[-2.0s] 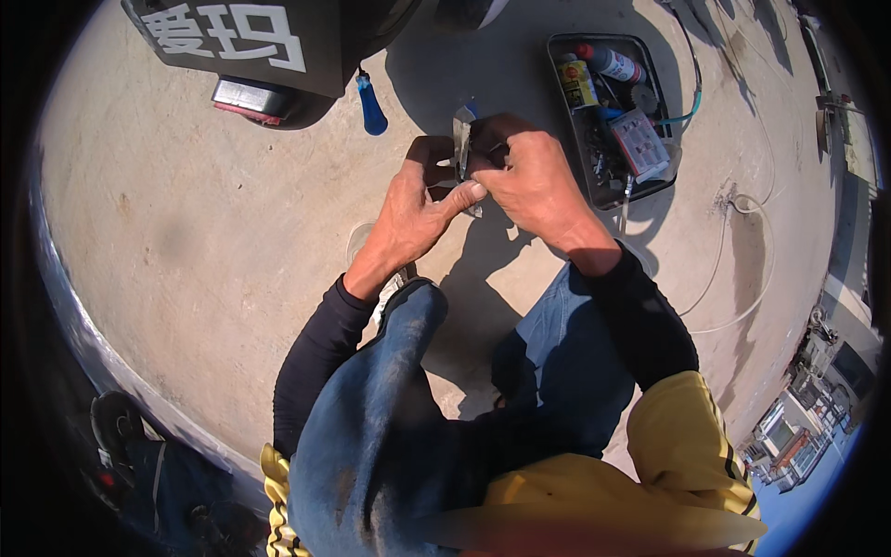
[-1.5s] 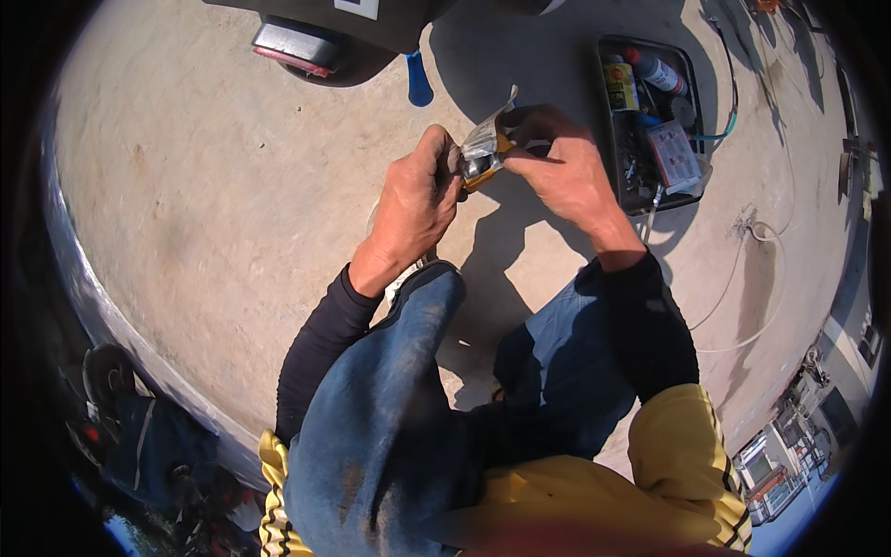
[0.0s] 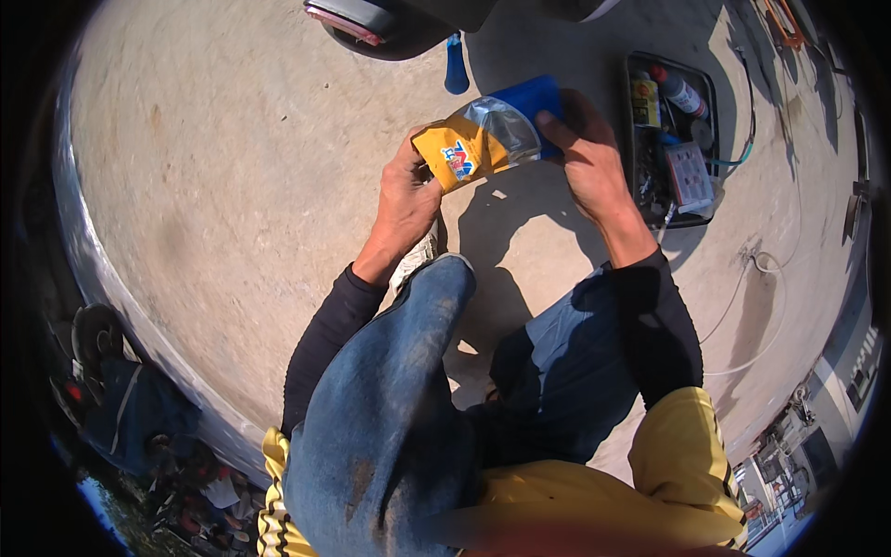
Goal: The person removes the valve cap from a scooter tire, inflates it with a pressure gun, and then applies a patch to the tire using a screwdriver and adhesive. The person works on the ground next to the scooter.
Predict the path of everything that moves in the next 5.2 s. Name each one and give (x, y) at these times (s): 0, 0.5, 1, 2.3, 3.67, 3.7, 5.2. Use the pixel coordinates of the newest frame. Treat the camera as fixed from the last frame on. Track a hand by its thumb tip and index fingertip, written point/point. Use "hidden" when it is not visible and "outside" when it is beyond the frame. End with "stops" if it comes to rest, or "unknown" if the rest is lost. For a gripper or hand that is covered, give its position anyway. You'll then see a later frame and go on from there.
yellow and blue foil pouch: (490, 134) (511, 123) (487, 135) (482, 224) (480, 257) (483, 259) (511, 199)
bunch of white patch strips: hidden (430, 142) (420, 149) (469, 151) (472, 172) (474, 177) (540, 150)
left hand: (461, 167)/(453, 140) (415, 149)/(424, 140) (419, 147)/(424, 134) (453, 157)/(452, 158) (393, 143)/(402, 144) (372, 136)/(383, 135) (474, 207)/(479, 198)
right hand: (537, 112)/(540, 97) (571, 110)/(563, 102) (507, 139)/(551, 70) (470, 149)/(467, 156) (464, 175)/(474, 191) (463, 179)/(476, 195) (529, 164)/(532, 154)

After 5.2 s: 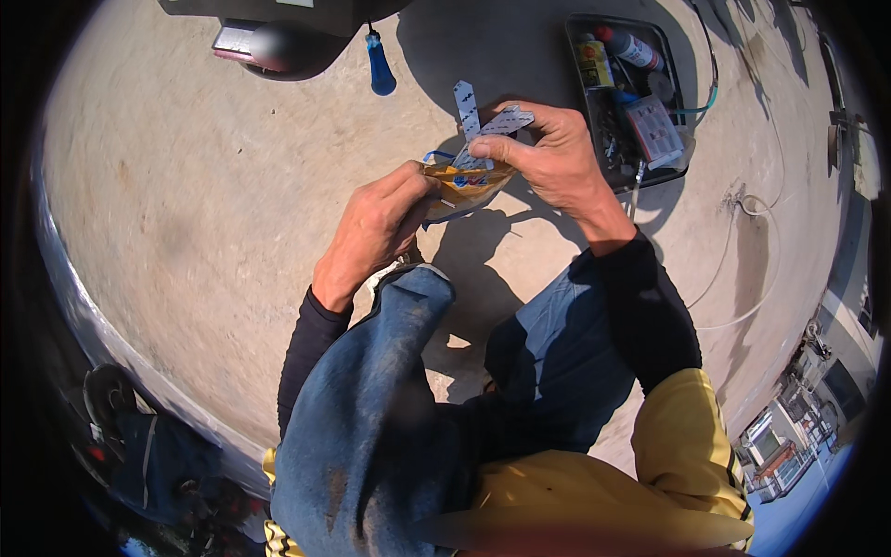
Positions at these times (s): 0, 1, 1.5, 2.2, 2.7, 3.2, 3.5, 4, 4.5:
yellow and blue foil pouch: (462, 188) (478, 147) (512, 127) (624, 122) stops
single tire patch strip: hidden hidden hidden (538, 130) (573, 154) (567, 162) (572, 150) (573, 138) (556, 124)
left hand: (429, 203)/(431, 192) (431, 171)/(442, 159) (448, 158)/(451, 146) (535, 126)/(538, 122) (546, 148)/(545, 136) (566, 156)/(556, 154) (549, 146)/(547, 139) (548, 139)/(546, 131) (520, 124)/(523, 112)
right hand: (471, 149)/(474, 139) (496, 171)/(496, 99) (560, 121)/(547, 107) (554, 160)/(546, 164) (593, 183)/(603, 180) (583, 185)/(593, 186) (597, 173)/(596, 176) (608, 148)/(602, 156) (590, 153)/(590, 144)

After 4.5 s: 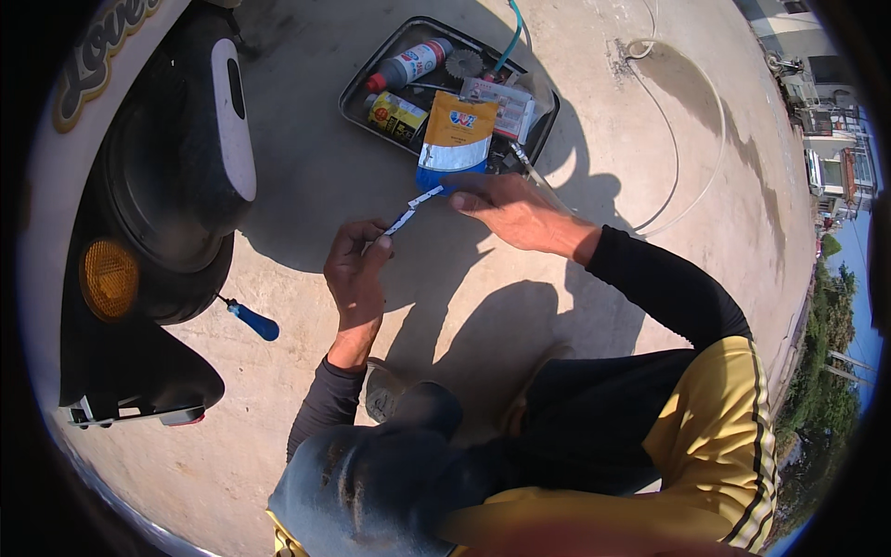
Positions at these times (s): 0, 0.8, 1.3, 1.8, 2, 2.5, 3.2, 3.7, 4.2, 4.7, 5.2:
yellow and blue foil pouch: (455, 141) (456, 195) (456, 184) (472, 179) (469, 177) (479, 190) (460, 180) stops
single tire patch strip: (411, 210) (423, 236) (472, 234) (486, 231) (488, 207) (498, 183) (399, 157) (452, 199) (470, 196) (478, 192) (482, 235)
blue-handled insertion needle tool: (450, 109) (450, 109) (479, 113) (505, 119) (522, 139) (545, 125) (509, 180) (479, 211) (485, 231) (495, 232) (500, 267)
clear plastic box with red label: (503, 107) (523, 118) (519, 113) (465, 127) (468, 137) (470, 150) (460, 153) stops
left hand: (386, 241)/(379, 230) (410, 250)/(404, 241) (458, 245)/(454, 235) (475, 236)/(475, 220) (474, 217)/(469, 184) (470, 191)/(467, 175) (381, 201)/(377, 190) (434, 237)/(429, 224) (404, 251)/(387, 228) (415, 262)/(407, 251) (428, 280)/(425, 285)
right hand: (456, 204)/(454, 189) (484, 170)/(487, 152) (438, 105)/(449, 112) (493, 98)/(492, 96) (516, 122)/(508, 111) (547, 116)/(517, 114) (478, 192)/(476, 199) (442, 227)/(447, 231) (475, 237)/(477, 224) (501, 224)/(495, 210) (525, 256)/(509, 243)

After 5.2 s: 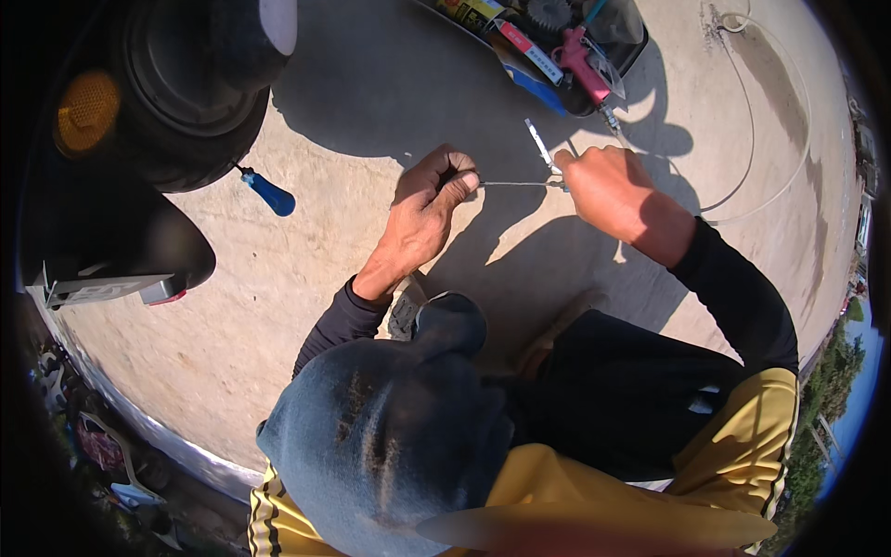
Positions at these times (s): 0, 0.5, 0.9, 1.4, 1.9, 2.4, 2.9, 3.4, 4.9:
single tire patch strip: (542, 146) (534, 154) (533, 170) (552, 163) (547, 151) (538, 201) (529, 173) (535, 174) (444, 172)
blue-handled insertion needle tool: (555, 184) (552, 195) (550, 206) (564, 202) (583, 167) (571, 191) (559, 162) (573, 152) (611, 155)
left hand: (475, 177)/(470, 182) (477, 184)/(472, 189) (481, 197)/(480, 198) (470, 174)/(474, 166) (503, 188)/(496, 159) (512, 183)/(518, 169) (518, 191)/(507, 186) (509, 198)/(498, 195) (445, 175)/(439, 174)
right hand: (584, 179)/(569, 161) (585, 188)/(579, 170) (585, 201)/(579, 182) (577, 199)/(574, 195) (543, 186)/(554, 197) (538, 225)/(543, 224) (541, 183)/(533, 166) (550, 170)/(535, 165) (572, 158)/(578, 171)

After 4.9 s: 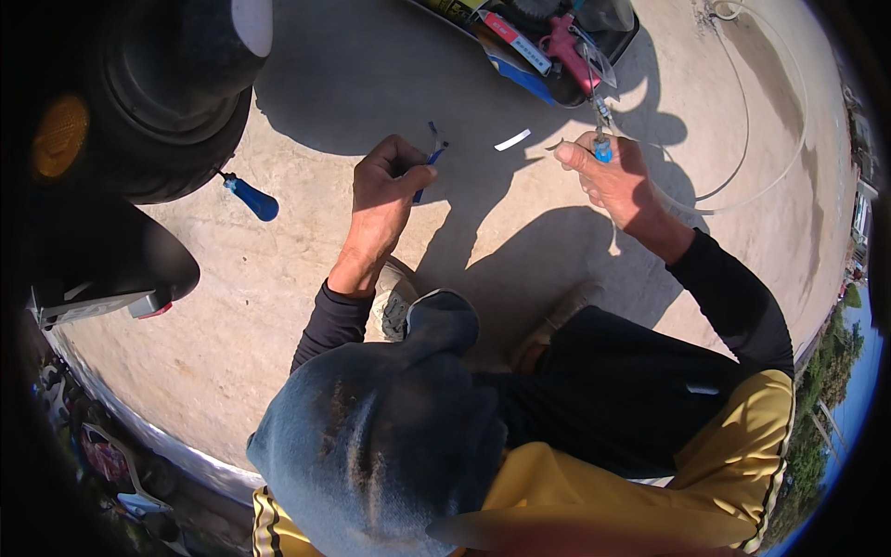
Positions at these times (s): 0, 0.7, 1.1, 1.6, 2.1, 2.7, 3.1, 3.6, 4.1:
single tire patch strip: (429, 167) (485, 177) (486, 183) (490, 183) (471, 173) (482, 173) (496, 166) (493, 180) (444, 145)
blue-handled insertion needle tool: (601, 143) (538, 169) (538, 169) (539, 165) (559, 163) (555, 149) (553, 148) (538, 160) (506, 169)
left hand: (429, 170)/(424, 169) (473, 196)/(463, 195) (474, 201)/(471, 198) (475, 205)/(474, 199) (439, 193)/(438, 185) (452, 195)/(450, 187) (462, 183)/(461, 159) (487, 193)/(481, 187) (435, 146)/(434, 143)
right hand: (560, 149)/(567, 161) (501, 173)/(496, 160) (501, 176)/(497, 169) (504, 172)/(502, 167) (531, 167)/(550, 178) (511, 158)/(505, 165) (511, 158)/(509, 167) (504, 175)/(503, 181) (506, 172)/(507, 200)

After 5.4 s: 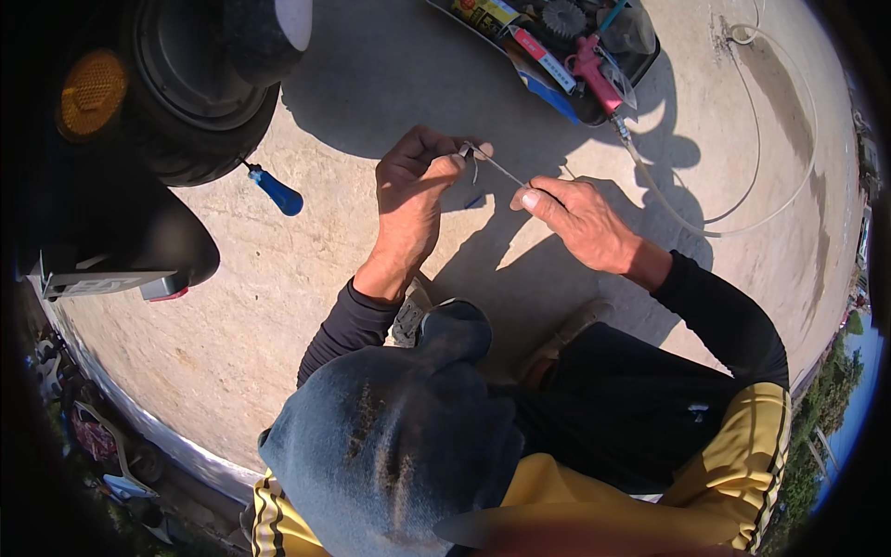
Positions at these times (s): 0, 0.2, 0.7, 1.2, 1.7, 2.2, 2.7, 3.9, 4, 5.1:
single tire patch strip: (469, 157) (469, 156) (471, 165) (491, 182) (493, 193) (497, 208) (510, 198) (520, 191) (520, 190) (513, 182)
blue-handled insertion needle tool: (523, 185) (522, 188) (517, 194) (518, 185) (520, 193) (534, 235) (540, 255) (531, 237) (531, 236) (521, 243)
left hand: (458, 157)/(457, 154) (457, 157)/(455, 155) (465, 172)/(462, 163) (483, 190)/(481, 185) (486, 199)/(482, 192) (489, 218)/(484, 206) (498, 214)/(492, 197) (518, 202)/(510, 180) (516, 201)/(508, 180) (532, 202)/(519, 157)
right hand: (524, 194)/(533, 211) (520, 198)/(528, 211) (513, 205)/(521, 195) (520, 171)/(506, 159) (510, 191)/(508, 178) (515, 211)/(521, 198) (515, 193)/(533, 181) (520, 185)/(528, 185) (518, 185)/(526, 186) (526, 173)/(542, 167)

